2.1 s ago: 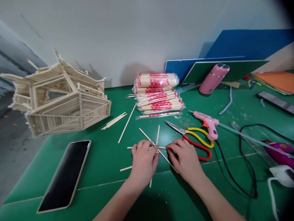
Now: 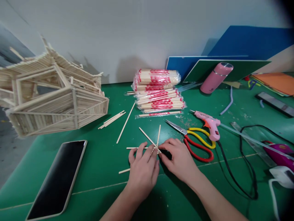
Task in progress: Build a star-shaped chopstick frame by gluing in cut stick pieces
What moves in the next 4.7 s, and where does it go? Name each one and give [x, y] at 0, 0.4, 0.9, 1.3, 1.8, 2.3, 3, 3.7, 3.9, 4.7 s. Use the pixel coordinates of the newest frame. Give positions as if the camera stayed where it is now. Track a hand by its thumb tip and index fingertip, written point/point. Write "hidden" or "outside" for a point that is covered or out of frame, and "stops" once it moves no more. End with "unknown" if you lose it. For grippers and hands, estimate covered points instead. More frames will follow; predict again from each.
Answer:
left hand: [157, 159]/[159, 150] [154, 162]/[158, 154] [156, 162]/[159, 152] [157, 163]/[159, 150] [135, 183]/[138, 173] [139, 194]/[143, 183] [154, 160]/[158, 154] [157, 160]/[158, 151] [157, 160]/[158, 151] [141, 155]/[142, 150]
right hand: [162, 153]/[158, 150] [166, 151]/[162, 147] [162, 152]/[159, 150] [166, 150]/[162, 143] [229, 145]/[231, 135] [276, 156]/[281, 141] [197, 133]/[192, 135] [163, 156]/[163, 156] [163, 155]/[161, 156] [238, 186]/[256, 165]

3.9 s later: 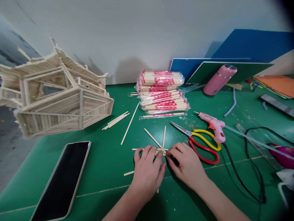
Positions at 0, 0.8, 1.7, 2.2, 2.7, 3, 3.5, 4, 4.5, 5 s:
short cut chopstick piece: [130, 173] [130, 173] [130, 173] [130, 173] [130, 173] [130, 173] [130, 173] [130, 173] [130, 173] [136, 177]
left hand: [163, 162]/[164, 153] [148, 156]/[149, 151] [162, 156]/[165, 152] [162, 157]/[165, 155] [163, 157]/[166, 155] [162, 157]/[165, 156] [162, 157]/[166, 155] [162, 157]/[165, 156] [164, 160]/[165, 152] [130, 180]/[136, 173]
right hand: [169, 156]/[167, 157] [248, 189]/[266, 168] [170, 155]/[167, 152] [167, 156]/[166, 153] [167, 156]/[166, 153] [167, 156]/[166, 153] [168, 156]/[166, 153] [167, 155]/[166, 153] [176, 150]/[171, 147] [179, 159]/[172, 153]

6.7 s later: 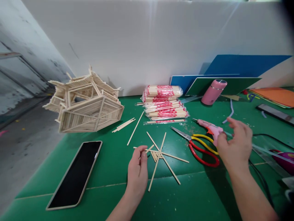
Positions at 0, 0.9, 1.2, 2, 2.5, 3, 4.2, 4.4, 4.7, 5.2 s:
short cut chopstick piece: [148, 150] [161, 151] [156, 154] [170, 170] [168, 176] [162, 172] hidden hidden hidden hidden
left hand: [145, 152]/[147, 149] [161, 160]/[158, 151] [157, 156]/[160, 153] [167, 173]/[170, 176] [165, 177]/[168, 181] [157, 175]/[162, 177] [151, 165]/[155, 161] [151, 164]/[155, 161] [151, 163]/[155, 163] [152, 160]/[155, 158]
right hand: [222, 130]/[227, 118] [172, 149]/[169, 147] [167, 154]/[164, 153] [176, 166]/[172, 159] [193, 157]/[190, 152] [165, 157]/[161, 156] [164, 157]/[162, 152] stops

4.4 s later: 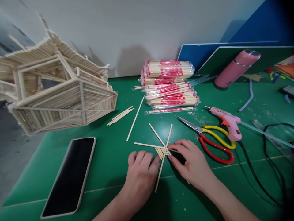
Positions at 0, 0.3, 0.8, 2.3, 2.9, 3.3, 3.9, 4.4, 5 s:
pink hot glue gun: [228, 120] [228, 120] [228, 120] [228, 119] [205, 132] [200, 152] [199, 157] [193, 156] [191, 158]
left hand: [156, 164]/[160, 160] [157, 164]/[161, 162] [157, 159]/[160, 156] [154, 162]/[161, 157] [156, 166]/[160, 161] [163, 176]/[166, 166] [166, 178]/[167, 167] stops
right hand: [173, 156]/[169, 149] [173, 155]/[169, 149] [173, 155]/[169, 149] [229, 127]/[234, 128] [214, 150]/[210, 149] [206, 172]/[198, 156] [205, 178]/[198, 159] [200, 176]/[192, 162] [201, 179]/[189, 161]

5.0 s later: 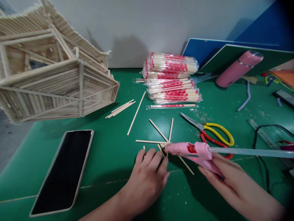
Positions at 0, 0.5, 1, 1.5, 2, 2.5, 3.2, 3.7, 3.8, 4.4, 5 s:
pink hot glue gun: [195, 153] [195, 152] [196, 153] [199, 154] [197, 160] [191, 158] [198, 160] [195, 160] [194, 160] [194, 163] [194, 156]
right hand: [204, 174]/[193, 156] [203, 170]/[191, 154] [205, 173]/[194, 159] [208, 174]/[195, 154] [214, 181]/[202, 168] [200, 172]/[183, 157] [210, 179]/[198, 166] [205, 174]/[191, 158] [204, 177]/[192, 161] [206, 178]/[192, 161] [203, 174]/[189, 153]

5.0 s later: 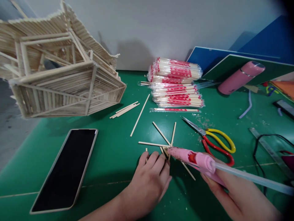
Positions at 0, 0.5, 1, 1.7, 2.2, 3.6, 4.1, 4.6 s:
right hand: [207, 179]/[193, 158] [203, 178]/[191, 163] [207, 182]/[196, 164] [207, 182]/[194, 161] [209, 184]/[195, 161] [206, 176]/[194, 154] stops

